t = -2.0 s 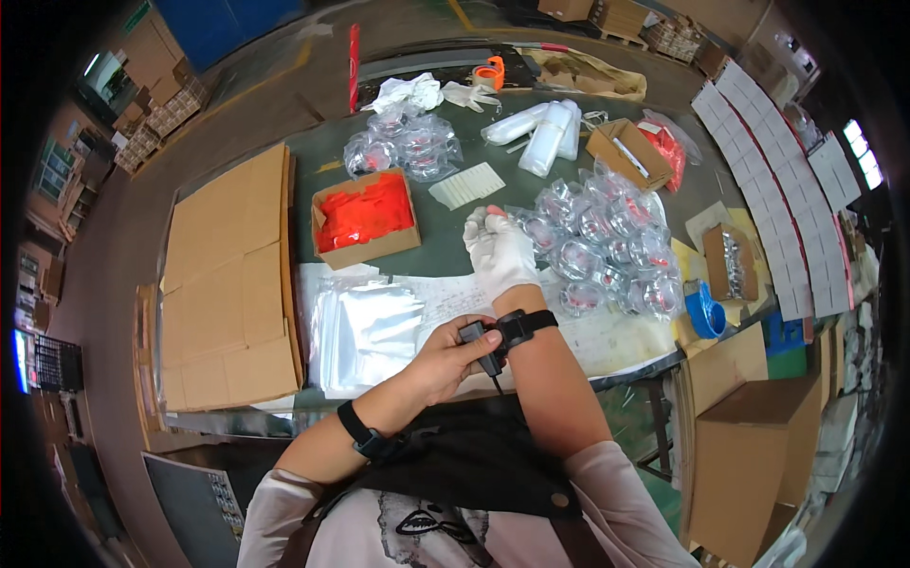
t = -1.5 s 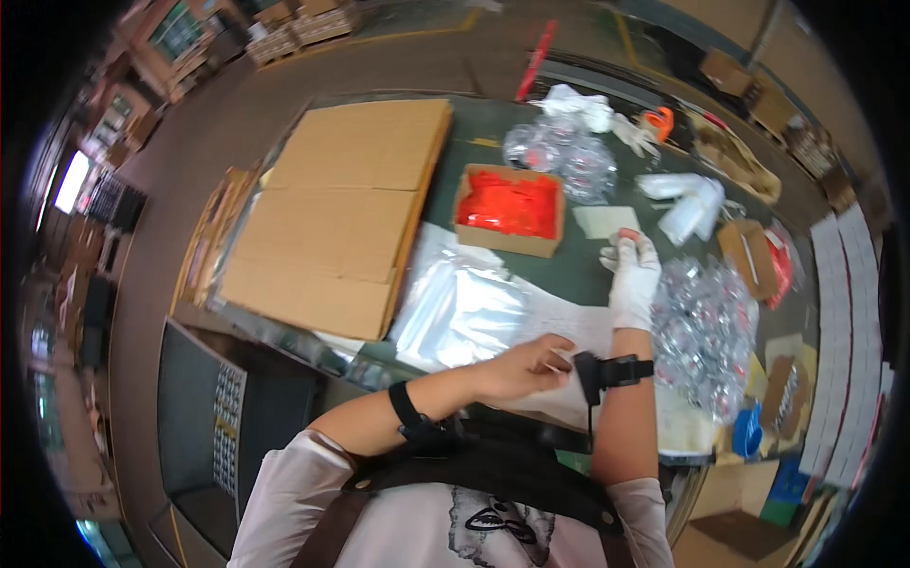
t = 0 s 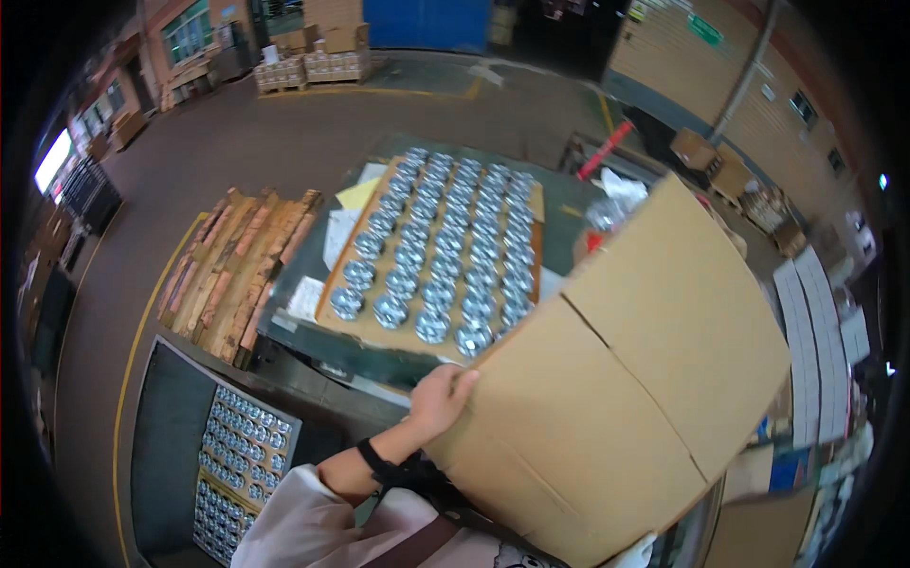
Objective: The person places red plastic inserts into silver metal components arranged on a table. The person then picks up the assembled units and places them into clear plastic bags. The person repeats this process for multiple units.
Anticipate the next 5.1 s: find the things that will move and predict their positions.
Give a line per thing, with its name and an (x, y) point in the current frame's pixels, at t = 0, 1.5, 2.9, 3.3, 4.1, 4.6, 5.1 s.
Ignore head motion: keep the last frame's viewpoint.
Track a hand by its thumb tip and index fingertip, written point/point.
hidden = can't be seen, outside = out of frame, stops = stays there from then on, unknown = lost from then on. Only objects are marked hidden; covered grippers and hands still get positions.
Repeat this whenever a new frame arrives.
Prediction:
bunch of red plastic inserts: hidden hidden (637, 256) (621, 279) (627, 306) (445, 374) (481, 354)
left hand: (475, 377)/(462, 379) (361, 405)/(367, 402) (606, 272)/(605, 286) (620, 274)/(621, 278) (630, 302)/(630, 305) (450, 364)/(454, 363) (483, 347)/(489, 353)
right hand: (655, 530)/(643, 535) (519, 457)/(522, 451) (639, 260)/(636, 250) (616, 286)/(612, 278) (628, 287)/(619, 291) (534, 278)/(534, 276) (508, 348)/(505, 338)

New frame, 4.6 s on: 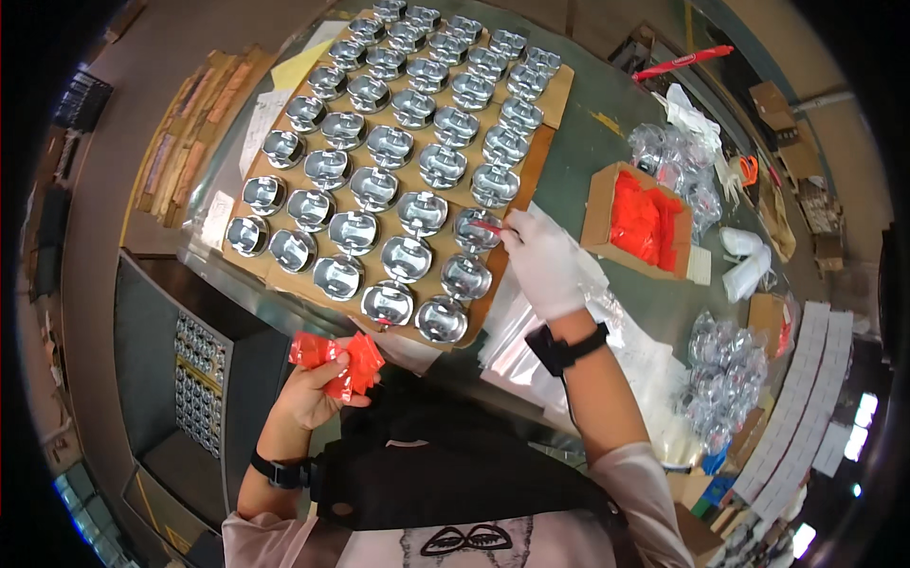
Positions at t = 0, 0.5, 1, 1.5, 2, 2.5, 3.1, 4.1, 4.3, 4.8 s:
bunch of red plastic inserts: (338, 362) (389, 345) (338, 338) (349, 331) (346, 327) (346, 329) (353, 328) (410, 230) (421, 227) (411, 233)
red plastic insert: hidden hidden (501, 305) (473, 276) (469, 278) stops
left hand: (344, 353)/(359, 340) (390, 340)/(403, 342) (349, 340)/(363, 342) (353, 340)/(373, 341) (350, 335)/(368, 336) (347, 334)/(367, 335) (356, 331)/(375, 337) (403, 230)/(426, 230) (415, 219)/(428, 230) (415, 238)/(412, 247)
right hand: (508, 232)/(511, 227) (424, 348)/(429, 327) (506, 322)/(511, 318) (488, 283)/(497, 275) (492, 271)/(490, 270) (457, 328)/(464, 323) (450, 342)/(459, 328) (505, 195)/(513, 189) (469, 187)/(481, 177) (432, 226)/(433, 220)

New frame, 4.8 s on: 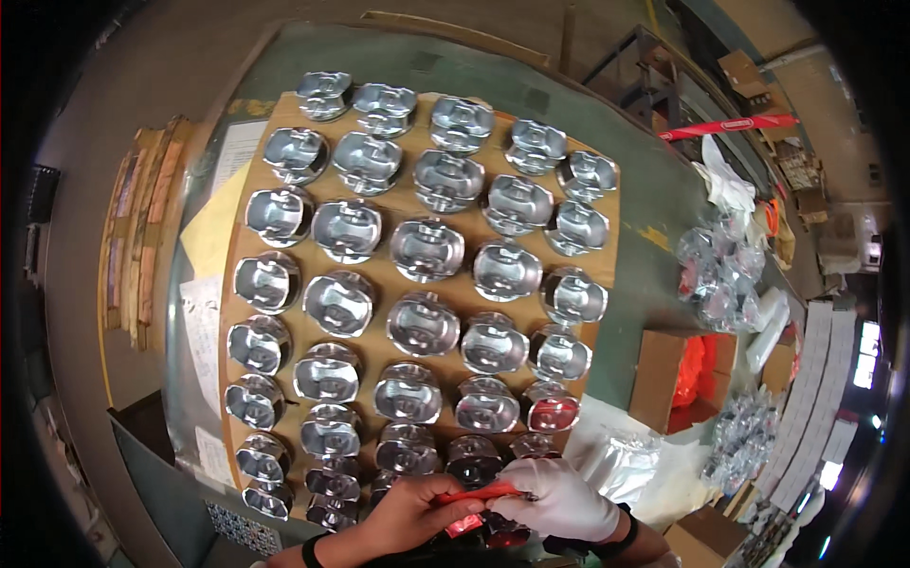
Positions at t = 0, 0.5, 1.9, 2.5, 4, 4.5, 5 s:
bunch of red plastic inserts: (469, 506) (455, 487) (404, 452) (435, 501) (400, 467) (373, 441) (383, 449)
red plastic insert: hidden (487, 314) (427, 245) stops
red plastic insert: hidden hidden (414, 348) (421, 353) (447, 174) stops
left hand: (475, 508)/(471, 507) (457, 499)/(463, 461) (411, 458)/(404, 448) (429, 509)/(424, 498) (410, 463)/(407, 451) (370, 452)/(366, 410) (399, 458)/(395, 446)
right hand: (494, 505)/(492, 493) (499, 327)/(498, 310) (404, 461)/(411, 425) (452, 333)/(438, 323) (439, 453)/(437, 435) (390, 94)/(388, 80) (413, 433)/(426, 411)

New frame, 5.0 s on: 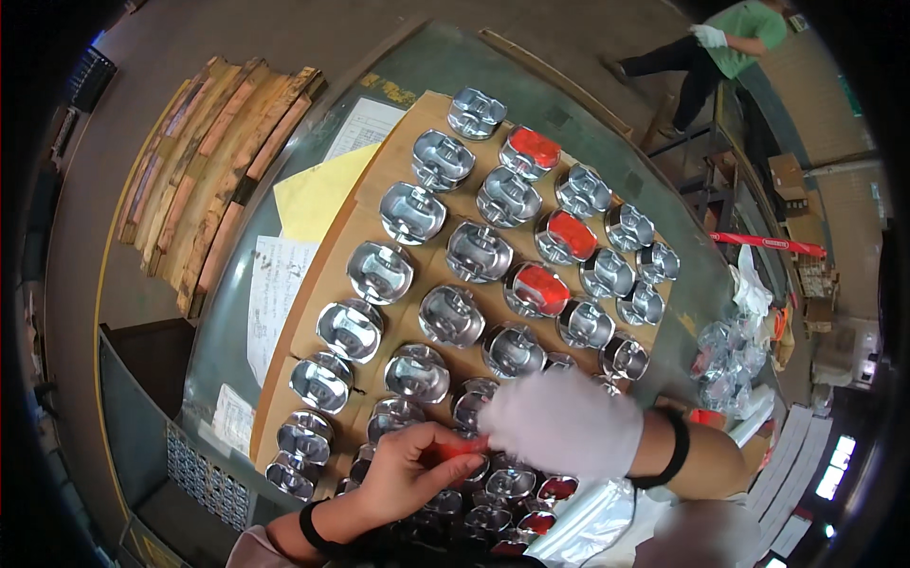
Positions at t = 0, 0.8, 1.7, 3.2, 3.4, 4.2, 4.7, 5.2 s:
bunch of red plastic inserts: (458, 450) (430, 455) hidden hidden hidden hidden hidden hidden
bunch of red plastic inserts: hidden hidden hidden (490, 541) (431, 527) (279, 422) (270, 365) (359, 471)
red plastic insert: (473, 444) (481, 247) stops
red plastic insert: hidden (439, 459) (412, 208) stops
red plastic insert: hidden hidden hidden hidden hidden (464, 331) (475, 114) (477, 111)
left hand: (466, 460)/(463, 449) (415, 467)/(400, 431) (414, 479)/(414, 459) (493, 536)/(516, 527) (419, 520)/(449, 510) (279, 405)/(296, 381) (255, 345)/(284, 329) (380, 491)/(389, 479)
right hand: (499, 440)/(512, 423) (434, 459)/(440, 428) (761, 398)/(755, 394) (499, 545)/(511, 517) (464, 531)/(467, 516) (498, 329)/(488, 325) (495, 119)/(491, 116) (365, 490)/(396, 474)

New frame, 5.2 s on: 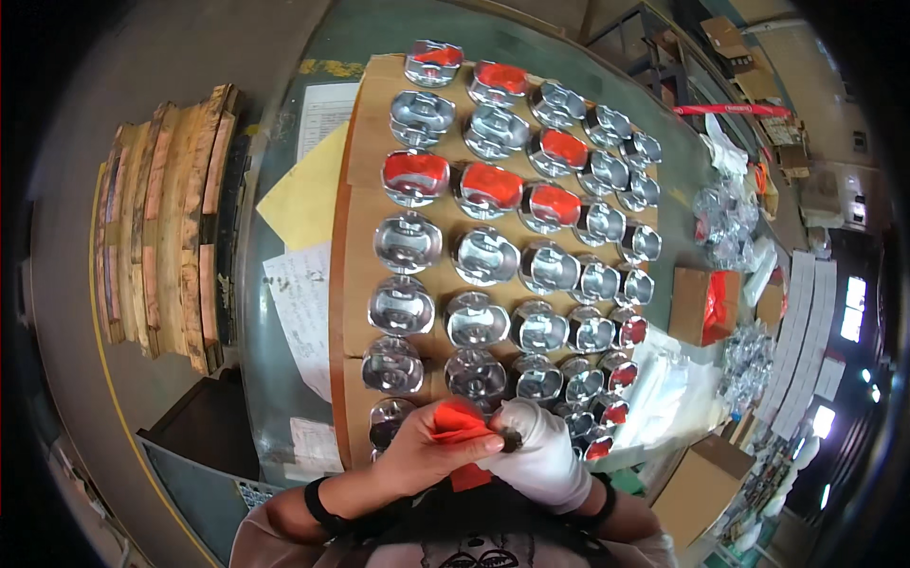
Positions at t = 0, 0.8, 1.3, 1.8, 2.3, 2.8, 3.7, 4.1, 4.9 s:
bunch of red plastic inserts: (462, 433) (442, 476) (456, 487) (421, 489) (433, 470) (433, 473) (457, 496) (439, 512) (458, 514)
red plastic insert: hidden (496, 468) (485, 489) (505, 396) (475, 380) stops
red plastic insert: hidden hidden hidden hidden hidden (560, 320) (542, 335) stops
left hand: (490, 442)/(490, 427) (462, 471)/(458, 460) (469, 482)/(466, 470) (428, 481)/(428, 465) (438, 473)/(449, 451) (446, 477)/(452, 460) (465, 511)/(465, 495) (457, 528)/(447, 518) (465, 521)/(474, 508)
right hand: (474, 448)/(495, 420) (492, 470)/(498, 461) (498, 486)/(497, 475) (523, 390)/(528, 390) (476, 499)/(465, 477) (571, 327)/(575, 319) (478, 513)/(481, 491) (470, 524)/(471, 508) (480, 519)/(484, 511)

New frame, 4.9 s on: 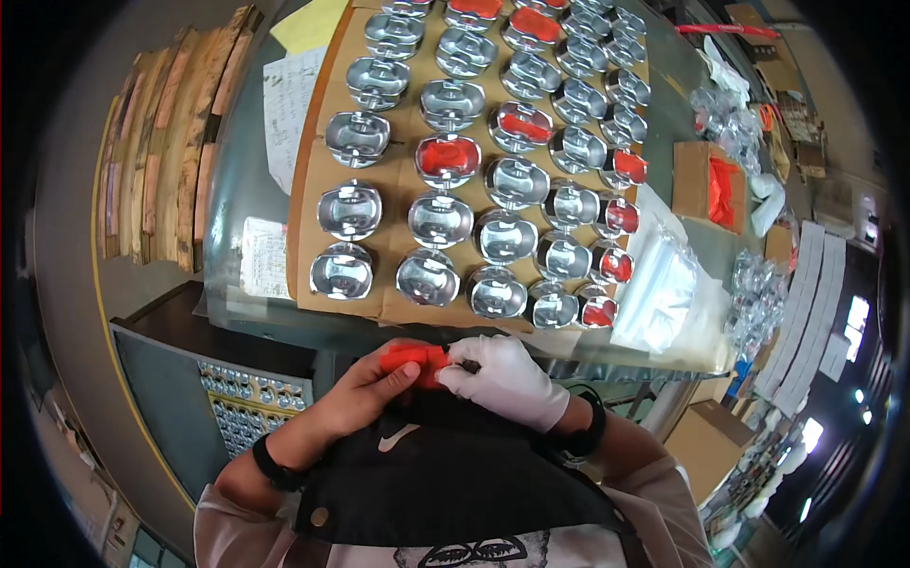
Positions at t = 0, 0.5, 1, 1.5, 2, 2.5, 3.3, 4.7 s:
bunch of red plastic inserts: (415, 364) (433, 341) (385, 346) (423, 351) (596, 358) (850, 372) hidden hidden
red plastic insert: hidden (459, 347) (406, 274) (433, 280) stops
left hand: (420, 366)/(437, 356) (434, 349)/(450, 336) (392, 352)/(402, 333) (430, 356)/(448, 336) (588, 373)/(590, 337) (586, 380)/(588, 355) (662, 276)/(646, 279) (475, 342)/(481, 337)
right hand: (444, 377)/(451, 371) (467, 352)/(477, 351) (433, 281)/(442, 278) (449, 376)/(455, 337) (606, 366)/(605, 346) (847, 367)/(850, 359) (739, 257)/(739, 254) (634, 19)/(623, 16)

